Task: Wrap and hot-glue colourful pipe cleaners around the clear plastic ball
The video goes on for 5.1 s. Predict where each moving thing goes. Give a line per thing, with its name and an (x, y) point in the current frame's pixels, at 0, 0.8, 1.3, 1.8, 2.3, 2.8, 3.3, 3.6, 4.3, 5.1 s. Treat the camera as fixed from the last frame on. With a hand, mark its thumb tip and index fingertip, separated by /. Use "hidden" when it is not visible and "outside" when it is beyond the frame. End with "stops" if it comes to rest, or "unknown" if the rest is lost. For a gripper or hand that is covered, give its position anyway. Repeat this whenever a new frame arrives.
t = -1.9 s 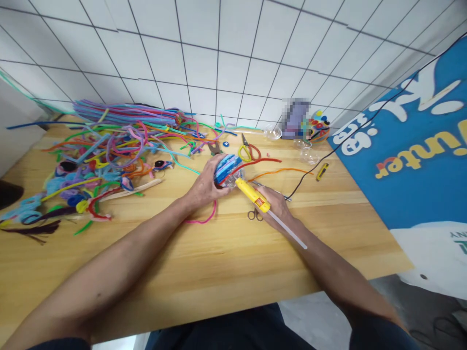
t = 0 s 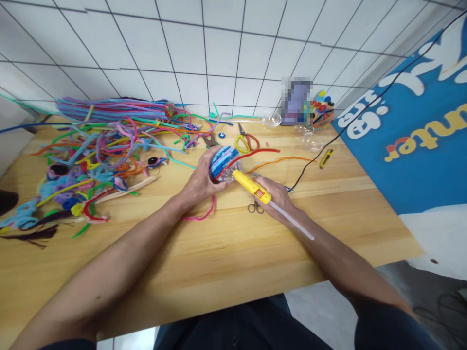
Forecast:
yellow hot glue gun: (252, 188) (258, 183) (258, 181) (258, 182) (257, 184) (253, 189) (260, 179) (261, 179) (250, 191) (257, 183)

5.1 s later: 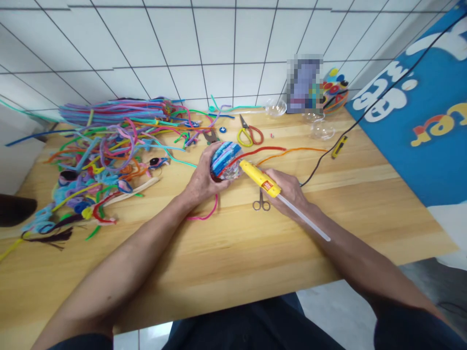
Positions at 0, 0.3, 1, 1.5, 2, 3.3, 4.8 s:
yellow hot glue gun: (260, 180) (251, 192) (269, 170) (304, 143) hidden (304, 143) (304, 143)
left hand: (234, 181)/(223, 144) (235, 181)/(222, 144) (234, 181)/(222, 144) (234, 179)/(220, 144) (235, 178)/(222, 144) (229, 173)/(225, 144) (228, 175)/(223, 145)
right hand: (259, 184)/(254, 179) (251, 192)/(248, 189) (269, 174)/(265, 172) (296, 149)/(299, 150) unknown

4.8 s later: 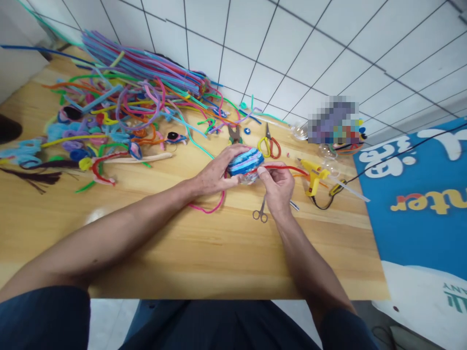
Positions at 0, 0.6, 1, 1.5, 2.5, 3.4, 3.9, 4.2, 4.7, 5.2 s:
right hand: (259, 166)/(262, 167) (233, 204)/(232, 206) (244, 210)/(245, 211) (328, 251)/(327, 246) (253, 173)/(256, 171) (253, 173)/(258, 173) (255, 172)/(258, 172) (255, 173)/(258, 173) (258, 170)/(252, 175) (263, 166)/(256, 172)

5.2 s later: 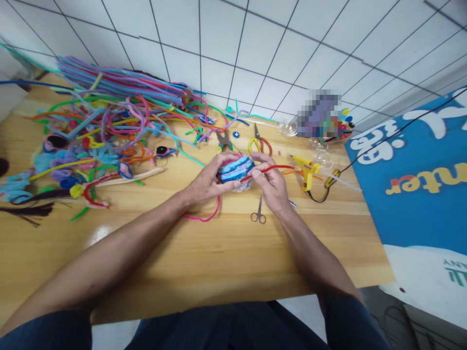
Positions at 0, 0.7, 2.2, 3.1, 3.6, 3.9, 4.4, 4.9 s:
red pipe cleaner: (260, 171) (260, 172) (260, 169) (259, 170) (257, 171) (252, 171) (251, 176) (250, 175)
right hand: (253, 170)/(247, 176) (244, 174)/(249, 161) (250, 169)/(251, 160) (249, 172)/(251, 164) (248, 172)/(249, 165) (255, 168)/(250, 169) (263, 164)/(252, 172) (261, 169)/(264, 163)

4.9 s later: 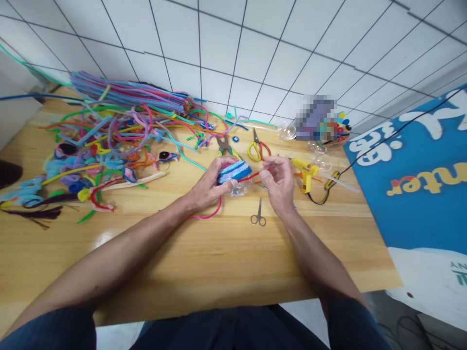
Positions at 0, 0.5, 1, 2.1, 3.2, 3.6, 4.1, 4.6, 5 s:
left hand: (238, 184)/(236, 164) (238, 184)/(236, 164) (238, 185)/(237, 165) (236, 186)/(238, 165) (240, 196)/(246, 167) (237, 195)/(247, 164) (235, 190)/(247, 165) (241, 190)/(245, 166) (242, 193)/(247, 161)
right hand: (259, 171)/(261, 166) (247, 181)/(246, 180) (249, 178)/(250, 181) (249, 179)/(254, 181) (254, 179)/(259, 180) (256, 176)/(261, 177) (255, 176)/(260, 176) (254, 177)/(258, 175) (255, 175)/(256, 174)

